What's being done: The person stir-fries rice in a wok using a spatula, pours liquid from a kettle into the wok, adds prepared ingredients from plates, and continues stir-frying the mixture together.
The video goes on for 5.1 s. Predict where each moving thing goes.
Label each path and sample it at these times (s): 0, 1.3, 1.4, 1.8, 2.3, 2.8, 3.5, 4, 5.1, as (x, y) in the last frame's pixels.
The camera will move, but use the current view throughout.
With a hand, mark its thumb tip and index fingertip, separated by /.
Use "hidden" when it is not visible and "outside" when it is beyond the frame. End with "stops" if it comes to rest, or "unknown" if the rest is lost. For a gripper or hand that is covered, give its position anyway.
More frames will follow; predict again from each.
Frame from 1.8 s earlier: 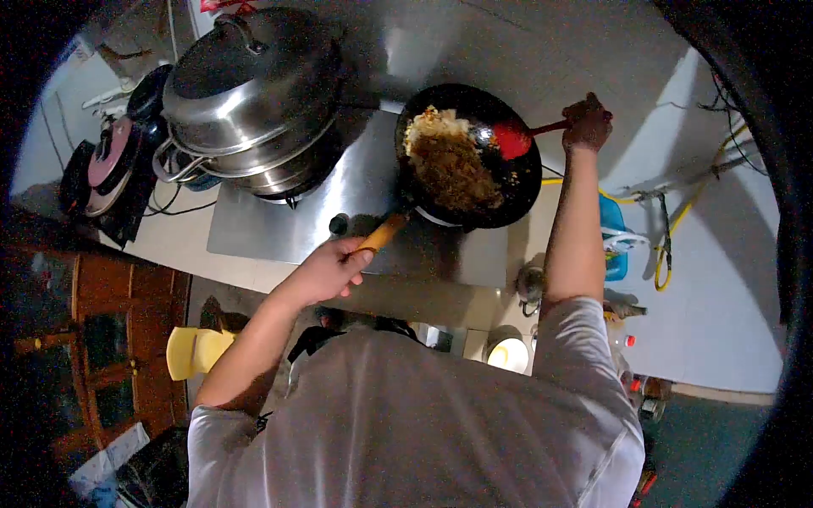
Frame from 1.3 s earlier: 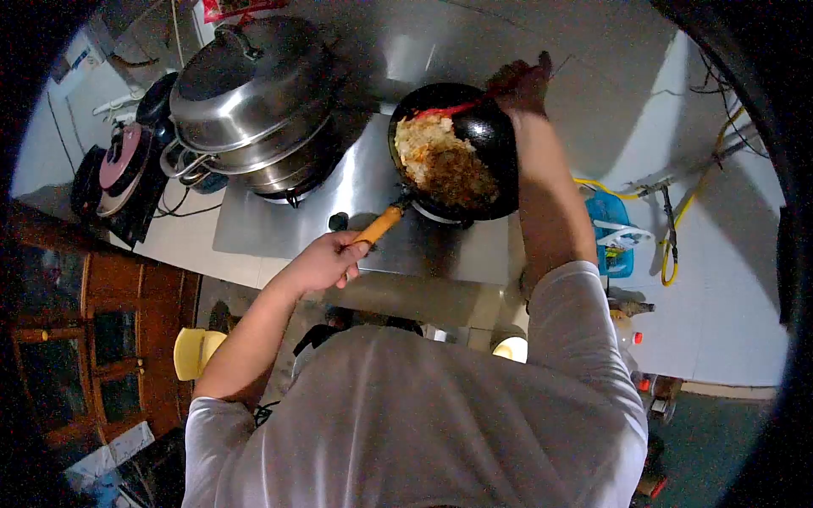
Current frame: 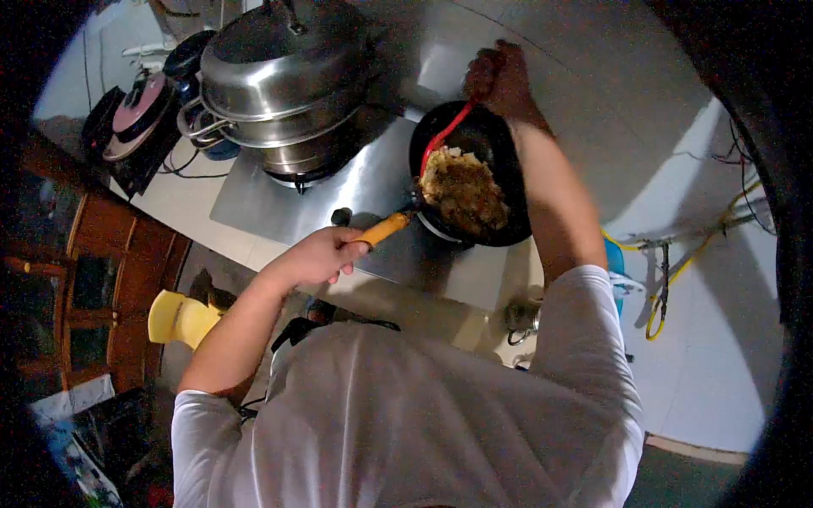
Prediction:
black wok with wooden handle: (473, 173) (476, 171) (477, 172) (472, 171) (470, 170) (473, 170) (475, 171) (475, 172) (494, 180)
red spatula: (447, 130) (510, 193) (512, 201) (507, 200) (505, 202) (511, 202) (530, 163) (532, 170) (499, 200)
right hand: (488, 46)/(492, 73) (570, 170)/(562, 192) (582, 173)/(567, 197) (544, 151)/(541, 179) (550, 157)/(549, 180) (552, 162)/(551, 180) (587, 134)/(581, 151) (588, 155)/(581, 169) (532, 175)/(523, 190)

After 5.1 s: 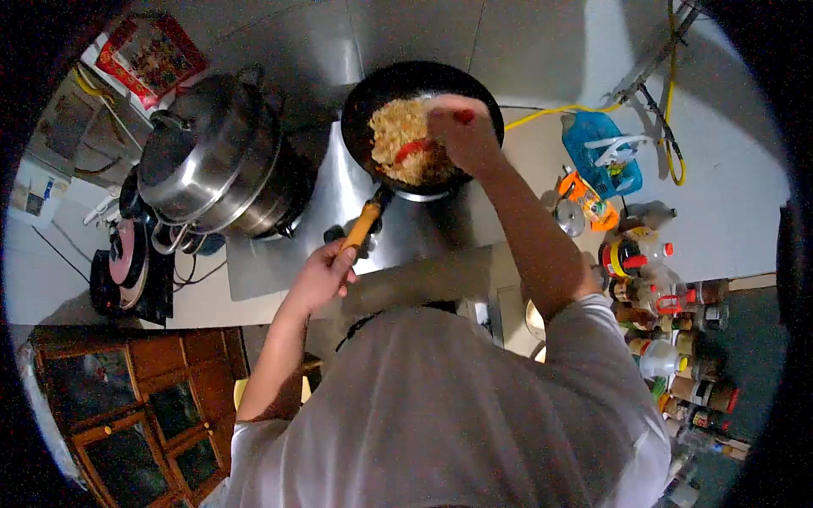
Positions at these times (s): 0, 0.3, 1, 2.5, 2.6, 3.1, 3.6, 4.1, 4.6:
black wok with wooden handle: (422, 126) (416, 125) (411, 127) (400, 130) stops
red spatula: (427, 141) (431, 140) (448, 138) (404, 122) (410, 116) (424, 137) (428, 148) (443, 148) (497, 98)
right hand: (438, 100)/(443, 118) (440, 96)/(438, 106) (490, 60)/(491, 91) (414, 104)/(419, 117) (436, 83)/(437, 104) (434, 109)/(442, 121) (448, 141)/(459, 150) (453, 136)/(461, 145) (536, 41)/(539, 50)

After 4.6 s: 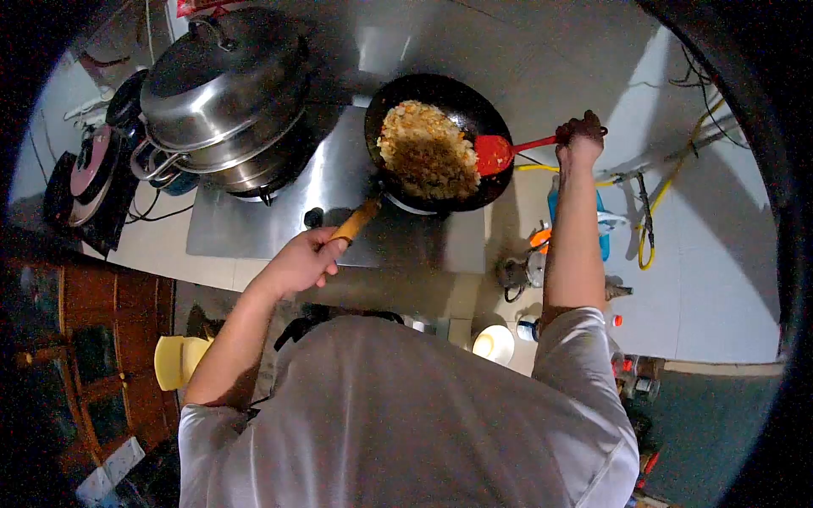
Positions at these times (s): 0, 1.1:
red spatula: (523, 146) (462, 166)
right hand: (581, 113)/(580, 122) (486, 161)/(494, 181)

